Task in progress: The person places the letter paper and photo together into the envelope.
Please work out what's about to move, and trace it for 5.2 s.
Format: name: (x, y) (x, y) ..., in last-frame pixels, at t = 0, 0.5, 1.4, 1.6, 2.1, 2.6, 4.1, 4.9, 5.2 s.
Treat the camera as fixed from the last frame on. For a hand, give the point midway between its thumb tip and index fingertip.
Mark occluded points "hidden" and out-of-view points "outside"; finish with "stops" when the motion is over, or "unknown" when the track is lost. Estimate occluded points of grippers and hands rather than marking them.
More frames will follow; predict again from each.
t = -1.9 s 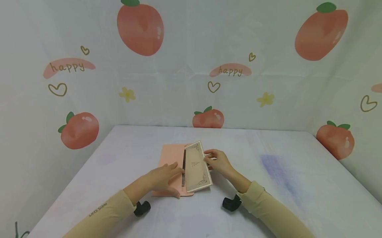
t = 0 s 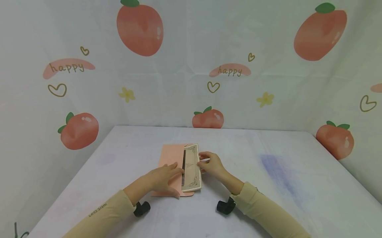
right hand: (196, 161) (195, 160) (193, 161) (192, 161) (191, 162) (190, 163) (186, 164) stops

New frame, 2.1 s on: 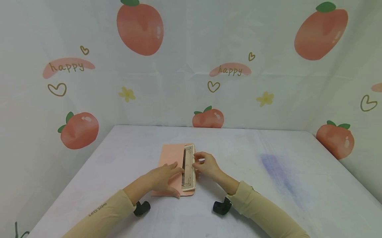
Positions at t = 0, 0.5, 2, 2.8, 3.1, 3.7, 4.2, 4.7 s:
right hand: (191, 161) (190, 162) (186, 163) (185, 164) (184, 164) stops

